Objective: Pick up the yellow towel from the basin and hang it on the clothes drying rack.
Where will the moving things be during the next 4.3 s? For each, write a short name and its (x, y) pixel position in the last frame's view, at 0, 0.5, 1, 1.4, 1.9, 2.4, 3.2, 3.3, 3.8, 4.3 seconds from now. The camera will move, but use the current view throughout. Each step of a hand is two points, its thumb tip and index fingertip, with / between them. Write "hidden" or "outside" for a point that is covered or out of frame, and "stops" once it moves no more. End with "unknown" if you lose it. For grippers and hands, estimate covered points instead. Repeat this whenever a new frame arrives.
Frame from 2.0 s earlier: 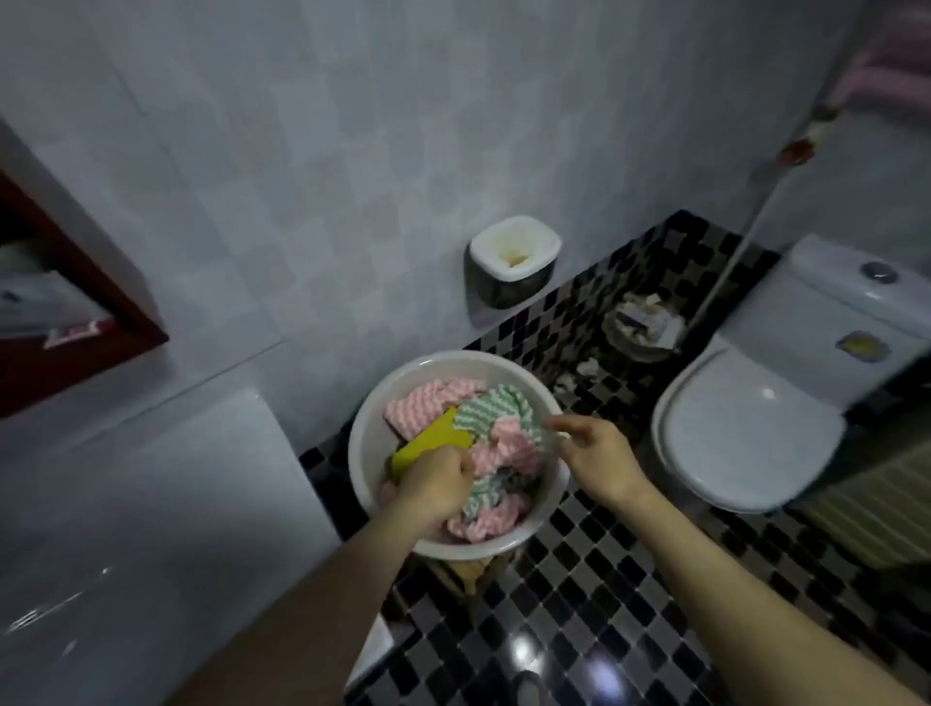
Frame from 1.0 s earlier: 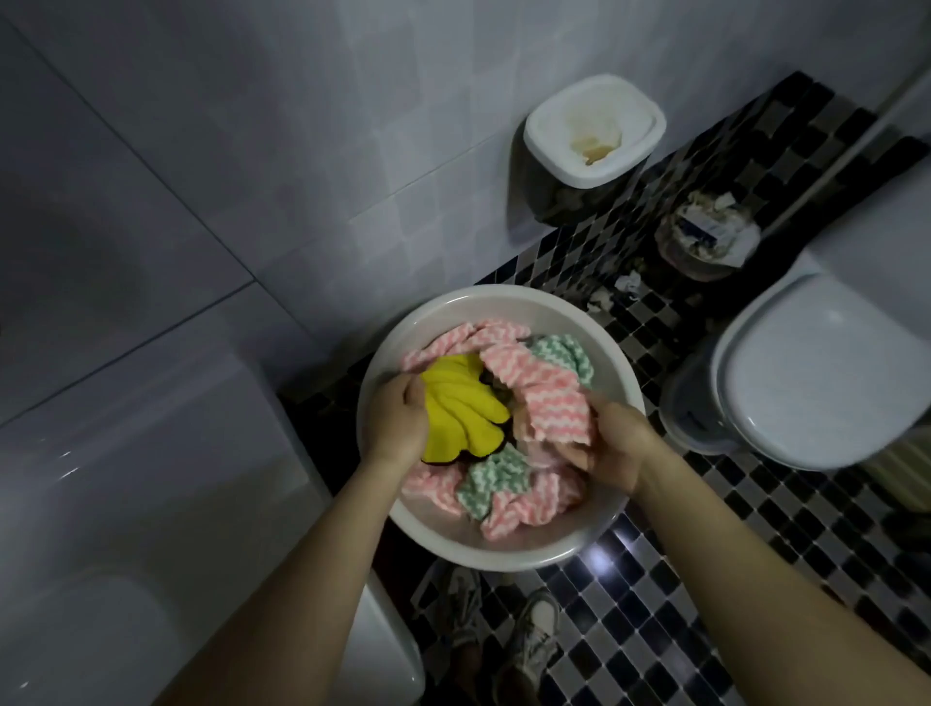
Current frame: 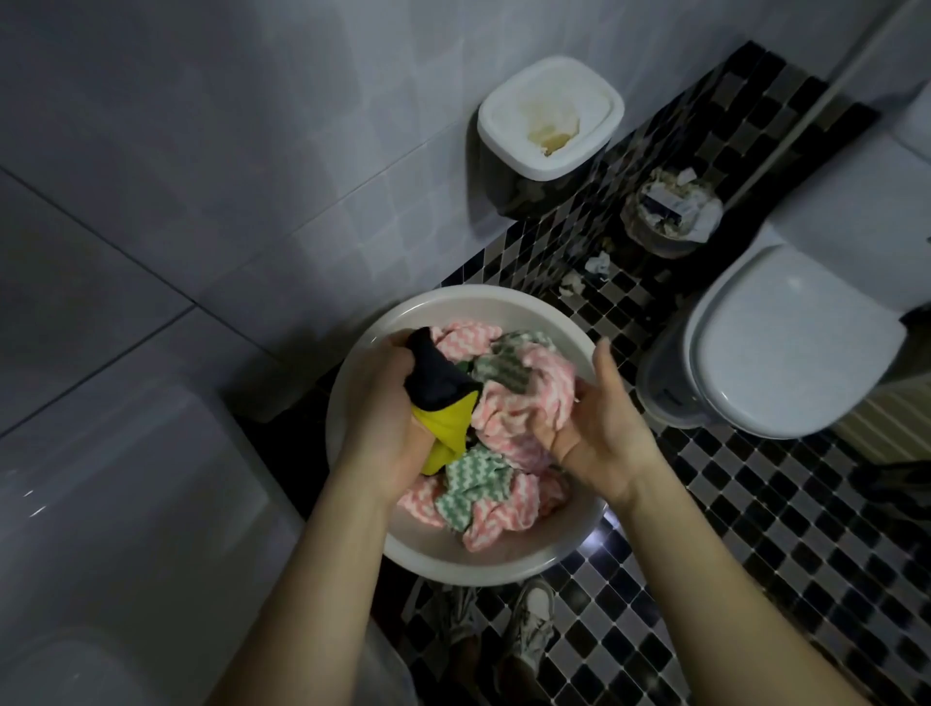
yellow towel with dark backing: (441, 403) (473, 405) (559, 390) (560, 430) (606, 402) (819, 455) hidden hidden hidden hidden
pink zigzag towel: (527, 403) (534, 459) (580, 233) (664, 424) (716, 438) outside hidden hidden hidden hidden
left hand: (411, 356)/(435, 339) (465, 357)/(514, 343) (428, 496)/(485, 514) (607, 352)/(573, 333) (712, 265)/(723, 300) unknown
right hand: (579, 345)/(519, 361) (525, 372)/(512, 381) (621, 271)/(581, 254) (633, 333)/(609, 308) (607, 440)/(578, 397) outside unknown

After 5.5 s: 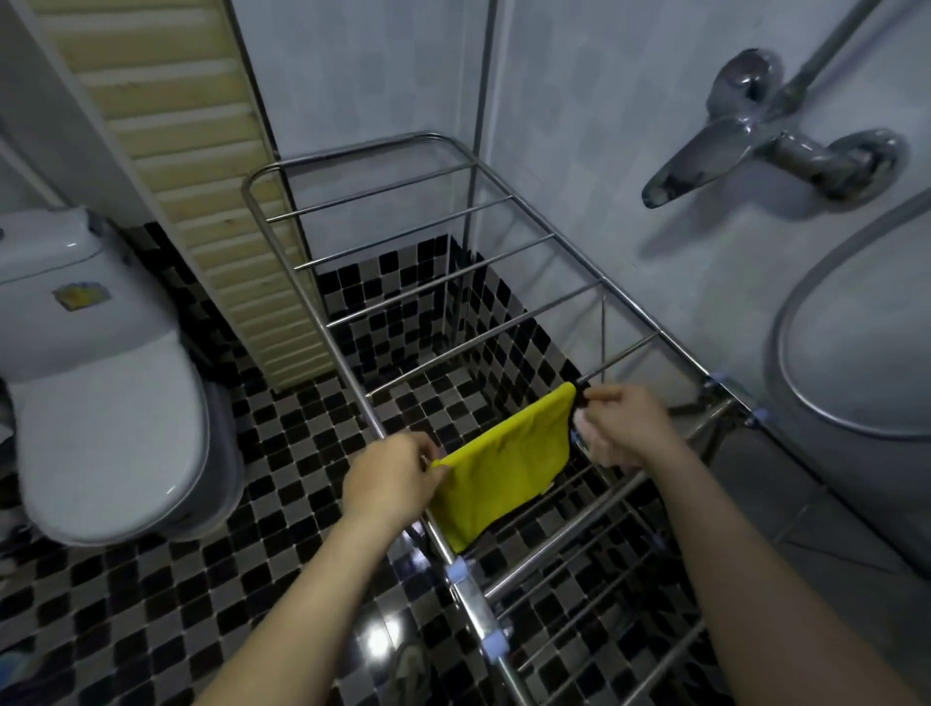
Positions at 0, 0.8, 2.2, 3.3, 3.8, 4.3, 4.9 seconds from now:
yellow towel with dark backing: (503, 463) (521, 422) (516, 428) (695, 626) stops
pink zigzag towel: (586, 434) (586, 446) (592, 433) (610, 579) (727, 642) (645, 622) (554, 528)
left hand: (450, 459)/(443, 452) (436, 457)/(424, 451) (435, 470)/(427, 457) (588, 506)/(595, 501) (655, 593)/(655, 537) (630, 547)/(623, 557) (491, 496)/(480, 498)
right hand: (585, 409)/(581, 395) (582, 372)/(585, 381) (596, 360)/(592, 359) (624, 552)/(594, 477) (745, 496)/(702, 502) (709, 606)/(713, 599) (603, 460)/(598, 444)

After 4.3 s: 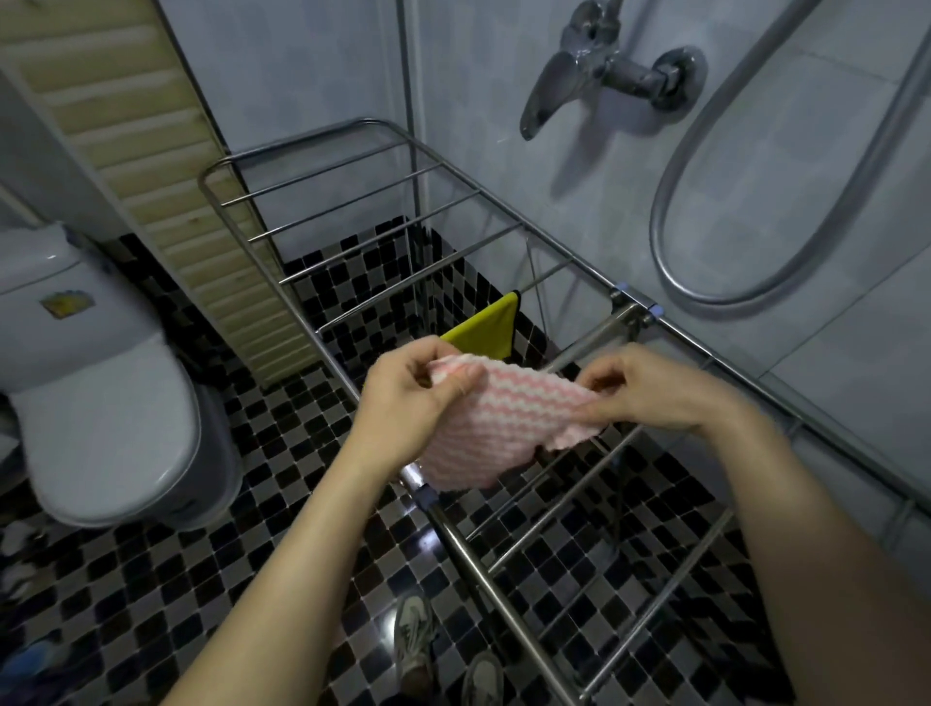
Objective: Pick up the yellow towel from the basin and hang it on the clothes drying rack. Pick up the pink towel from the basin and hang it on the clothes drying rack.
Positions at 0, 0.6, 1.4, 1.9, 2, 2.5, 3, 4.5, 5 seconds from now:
pink zigzag towel: (498, 415) (467, 404) (488, 437) (472, 447) (466, 447) (466, 435) stops
left hand: (481, 362)/(477, 370) (412, 384)/(407, 390) (440, 445)/(430, 445) (439, 443)/(418, 445) (437, 445)/(418, 448) (338, 453)/(352, 447) outside outside outside
right hand: (567, 420)/(569, 413) (509, 351)/(508, 343) (526, 377)/(517, 366) (500, 399)/(488, 385) (493, 406)/(483, 398) (398, 409)/(385, 405) outside outside outside

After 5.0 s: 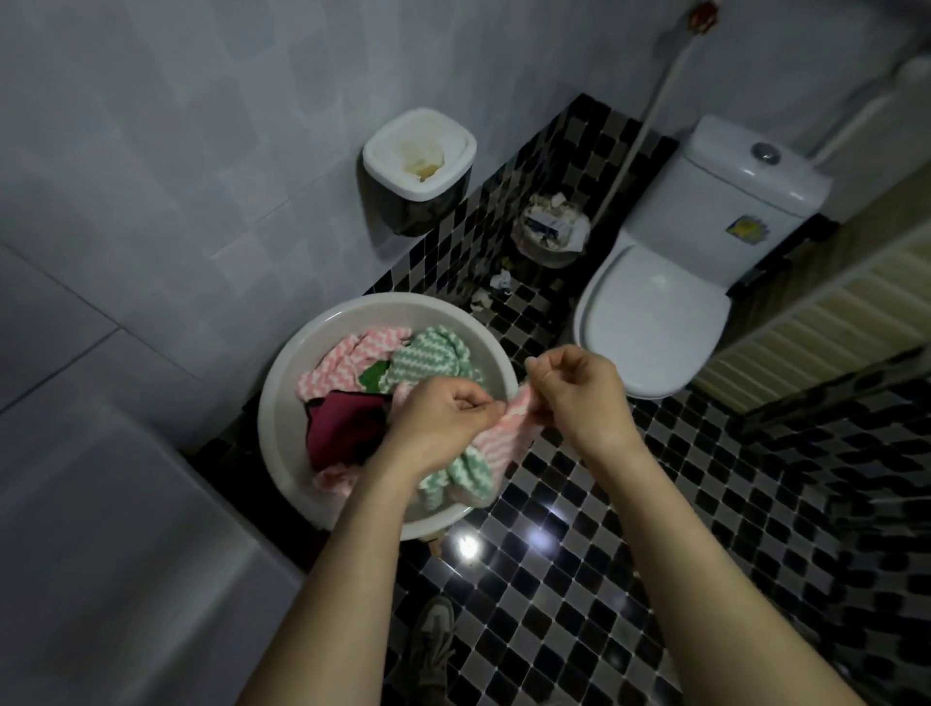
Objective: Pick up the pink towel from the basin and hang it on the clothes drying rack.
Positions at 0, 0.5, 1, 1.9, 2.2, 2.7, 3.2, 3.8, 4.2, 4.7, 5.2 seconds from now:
pink zigzag towel: (503, 434) (708, 449) outside outside outside outside outside outside outside outside outside
green zigzag towel: (458, 477) (692, 526) outside outside outside outside hidden hidden hidden outside outside
left hand: (508, 407)/(504, 415) (719, 417)/(705, 429) outside outside outside outside outside outside outside outside outside
right hand: (530, 358)/(529, 377) (701, 402)/(706, 395) outside outside outside outside outside outside outside outside outside

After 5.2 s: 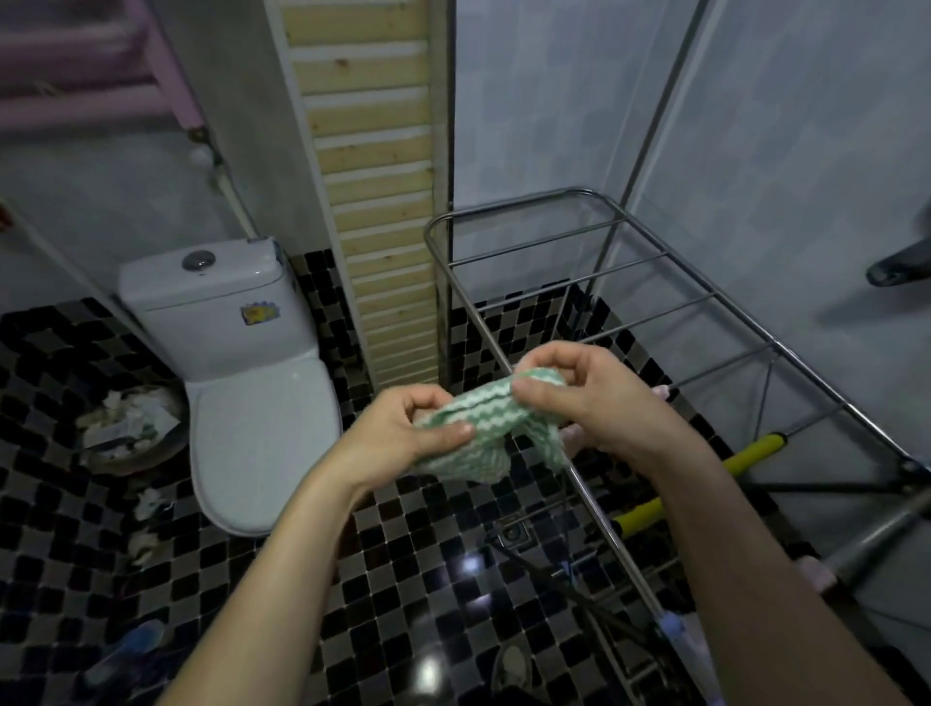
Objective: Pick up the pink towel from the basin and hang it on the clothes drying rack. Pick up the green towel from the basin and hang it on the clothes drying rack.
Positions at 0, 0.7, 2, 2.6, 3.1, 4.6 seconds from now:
green zigzag towel: (487, 426) (581, 301) (566, 355) (553, 347) (553, 348) hidden
left hand: (478, 430)/(468, 428) (534, 305)/(542, 306) (529, 344)/(528, 349) (531, 352)/(532, 349) (527, 355)/(531, 343) outside
right hand: (511, 385)/(512, 385) (629, 271)/(628, 265) (609, 321)/(602, 322) (585, 339)/(576, 339) (585, 341)/(567, 318) outside

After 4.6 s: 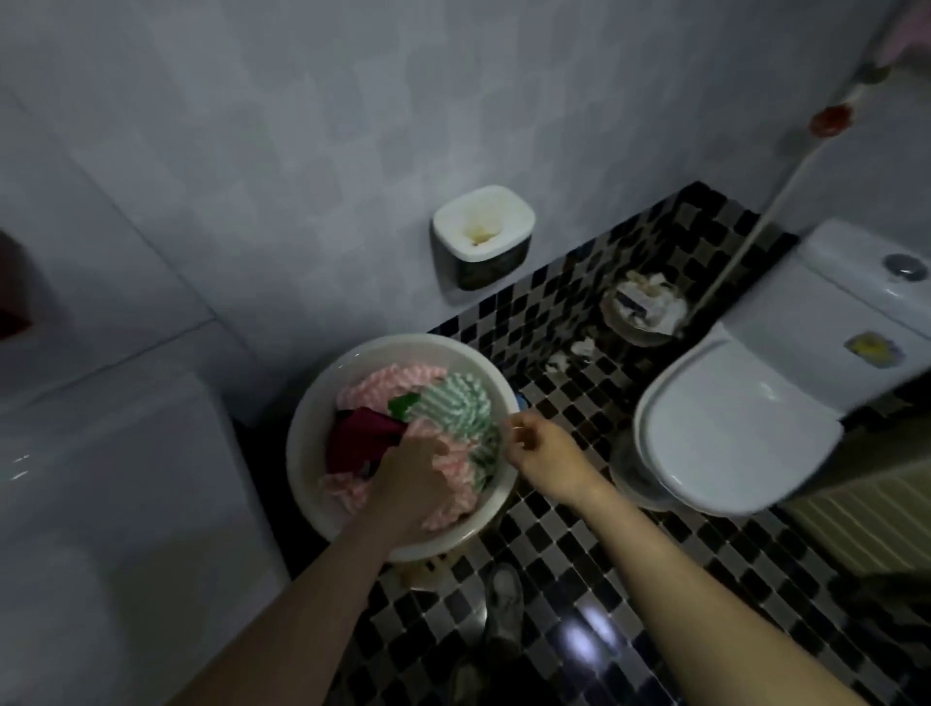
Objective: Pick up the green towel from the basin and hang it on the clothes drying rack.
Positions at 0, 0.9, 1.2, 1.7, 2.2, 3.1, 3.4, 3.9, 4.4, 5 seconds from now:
green zigzag towel: (455, 406) (424, 411) (421, 401) (411, 433) (529, 507) outside outside outside outside outside
pink zigzag towel: (448, 463) (374, 422) (370, 457) (390, 438) (440, 438) outside outside outside outside outside
left hand: (435, 471)/(447, 445) (370, 395)/(378, 383) (425, 396)/(419, 378) (458, 338)/(428, 381) (586, 422)/(518, 413) outside outside outside outside outside
right hand: (501, 442)/(496, 427) (433, 401)/(434, 411) (432, 371)/(423, 380) (442, 387)/(438, 360) (573, 428)/(557, 418) outside outside outside outside outside

